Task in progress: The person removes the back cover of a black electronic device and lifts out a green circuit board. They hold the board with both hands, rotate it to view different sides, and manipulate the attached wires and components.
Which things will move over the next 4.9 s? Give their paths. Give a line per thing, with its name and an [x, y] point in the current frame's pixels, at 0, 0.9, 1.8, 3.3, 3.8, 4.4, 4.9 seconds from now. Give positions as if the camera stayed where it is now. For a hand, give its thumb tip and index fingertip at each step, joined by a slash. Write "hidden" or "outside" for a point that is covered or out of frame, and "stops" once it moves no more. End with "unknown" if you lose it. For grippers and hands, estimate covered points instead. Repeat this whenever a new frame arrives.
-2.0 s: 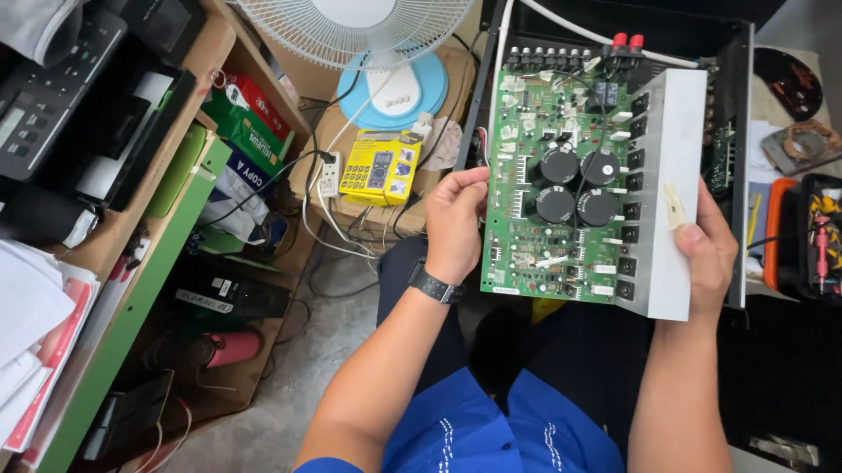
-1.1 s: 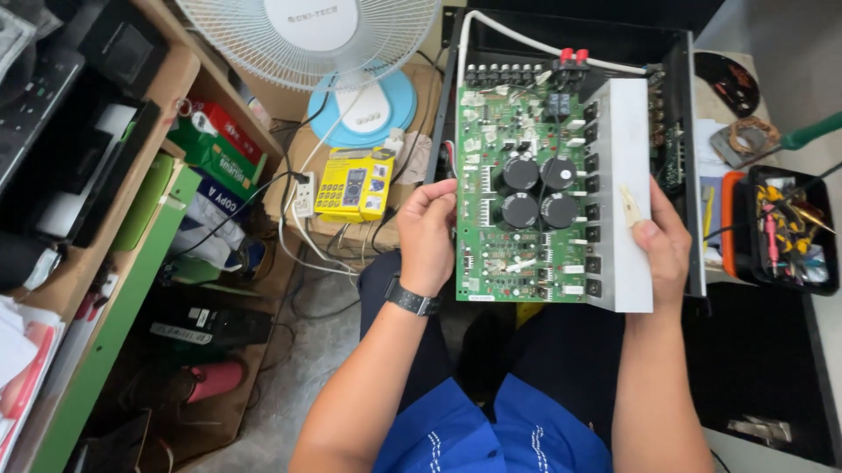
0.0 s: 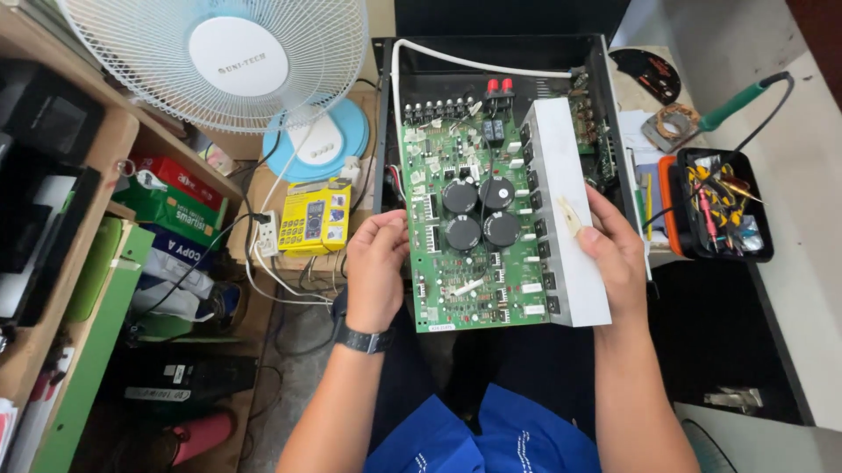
left hand: [399, 224]/[403, 215] [413, 254]/[407, 250] [427, 151]/[431, 156] [420, 148]/[429, 142] [410, 146]/[425, 140] [424, 164]/[436, 160] [414, 161]/[443, 162]
right hand: [585, 233]/[581, 187] [573, 260]/[565, 209] [569, 267]/[563, 210] [573, 269]/[567, 212] stops

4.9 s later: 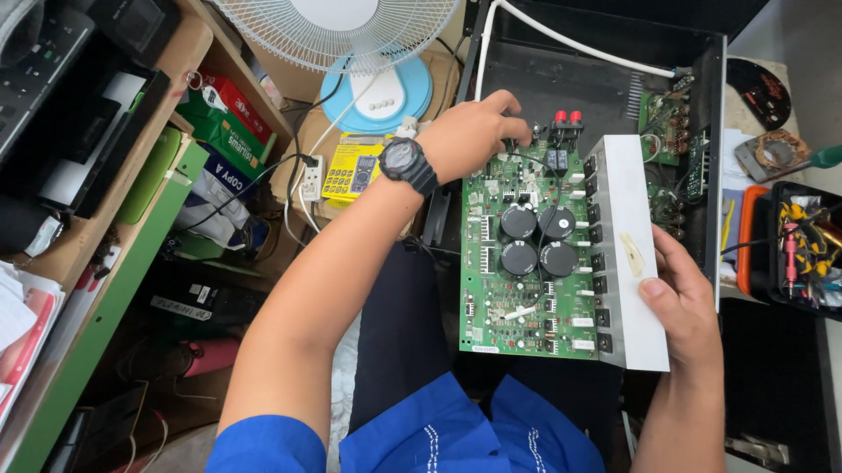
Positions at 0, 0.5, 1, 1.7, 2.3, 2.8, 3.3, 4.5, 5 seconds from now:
left hand: [488, 138]/[519, 145] [477, 137]/[506, 158] [479, 140]/[499, 158] [476, 140]/[497, 160] [488, 139]/[525, 125] [492, 127]/[512, 106] [500, 120]/[520, 97] [458, 216]/[473, 189] [458, 218]/[474, 188]
right hand: [648, 283]/[642, 225] [647, 285]/[643, 227] [642, 285]/[642, 228] [643, 284]/[643, 229] [639, 286]/[642, 228] [636, 287]/[639, 227] [640, 288]/[643, 228] [646, 292]/[650, 224] [665, 266]/[641, 232]

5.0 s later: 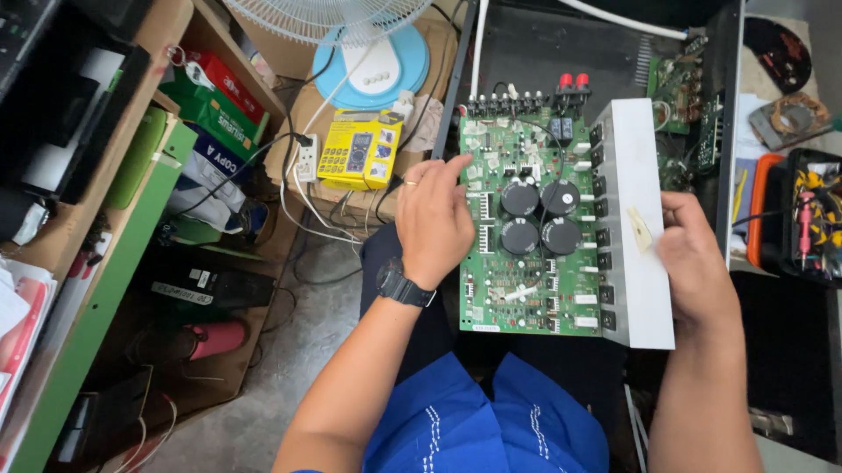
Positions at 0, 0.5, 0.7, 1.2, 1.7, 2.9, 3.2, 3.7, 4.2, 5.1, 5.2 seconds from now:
left hand: [453, 192]/[469, 160] [453, 192]/[469, 161] [457, 194]/[462, 166] [507, 275]/[516, 252] [494, 259]/[485, 227] [485, 276]/[476, 241] [484, 274]/[473, 242] stops
right hand: [669, 237]/[645, 202] [654, 232]/[646, 199] [653, 236]/[648, 198] [655, 237]/[647, 197] [656, 240]/[649, 199] [652, 268]/[655, 208] [645, 272]/[654, 210] [640, 274]/[650, 208] [636, 274]/[649, 208] stops

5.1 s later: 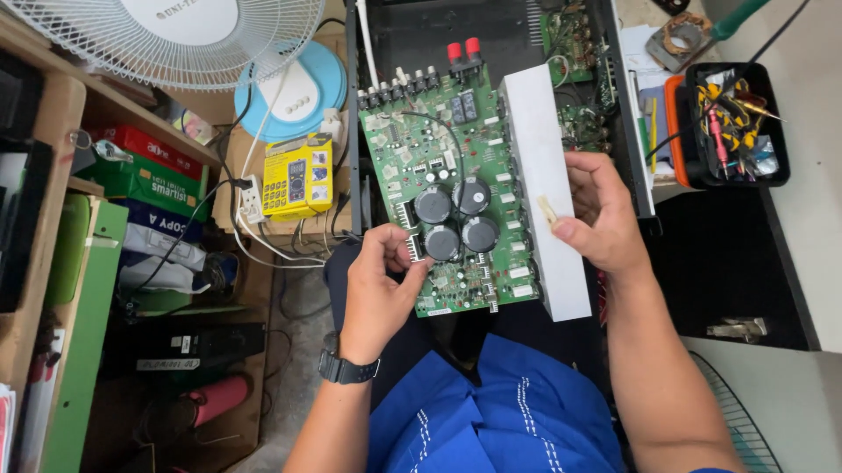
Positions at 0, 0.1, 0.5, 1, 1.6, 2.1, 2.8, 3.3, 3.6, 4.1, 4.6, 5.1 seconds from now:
right hand: [553, 227]/[559, 158] [554, 225]/[560, 157] [562, 219]/[563, 154] [562, 223]/[566, 156] [558, 228]/[563, 157] [561, 227]/[564, 157] [574, 207]/[555, 153] [564, 211]/[554, 153] stops

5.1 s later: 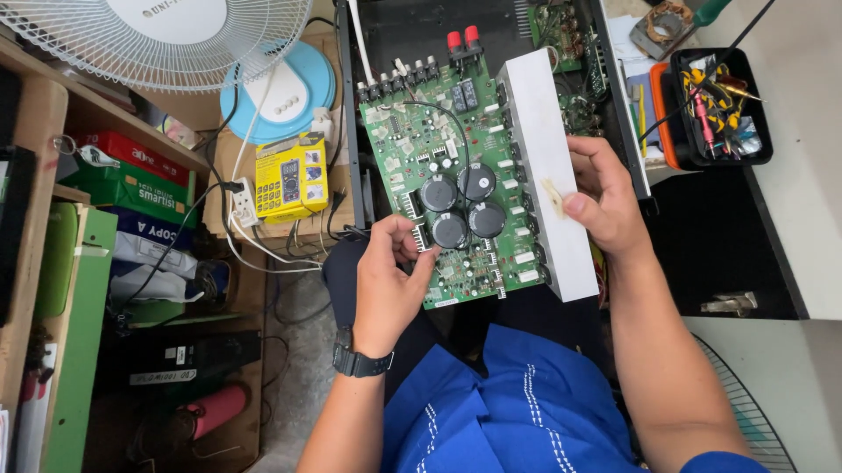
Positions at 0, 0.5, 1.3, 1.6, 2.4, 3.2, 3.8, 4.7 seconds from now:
left hand: [432, 251]/[409, 228] [433, 245]/[408, 218] [434, 248]/[411, 220] [435, 251]/[411, 225] [432, 252]/[408, 230] [427, 251]/[403, 229] [442, 255]/[386, 214] [481, 267]/[480, 275]
right hand: [567, 199]/[559, 139] [571, 173]/[551, 138] [574, 175]/[552, 137] [574, 187]/[559, 138] [567, 204]/[559, 138] [558, 211]/[557, 141] [574, 195]/[572, 121] [572, 124]/[524, 88]

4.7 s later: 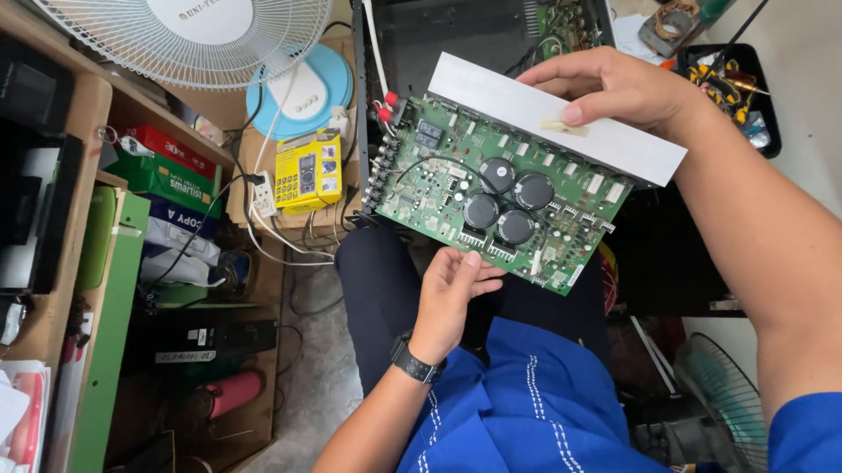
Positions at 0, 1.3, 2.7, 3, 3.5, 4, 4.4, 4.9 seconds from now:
left hand: [476, 256]/[476, 264] [492, 247]/[499, 273] [491, 249]/[504, 278] [491, 249]/[501, 278] [490, 250]/[503, 275] [487, 249]/[503, 274] [475, 251]/[484, 262] [477, 252]/[485, 264]
right hand: [562, 118]/[520, 85] [568, 131]/[519, 98] [653, 157]/[618, 132] [635, 169]/[616, 132] [631, 178]/[616, 138] [629, 175]/[615, 135] [623, 167]/[610, 130] [627, 169]/[607, 125]

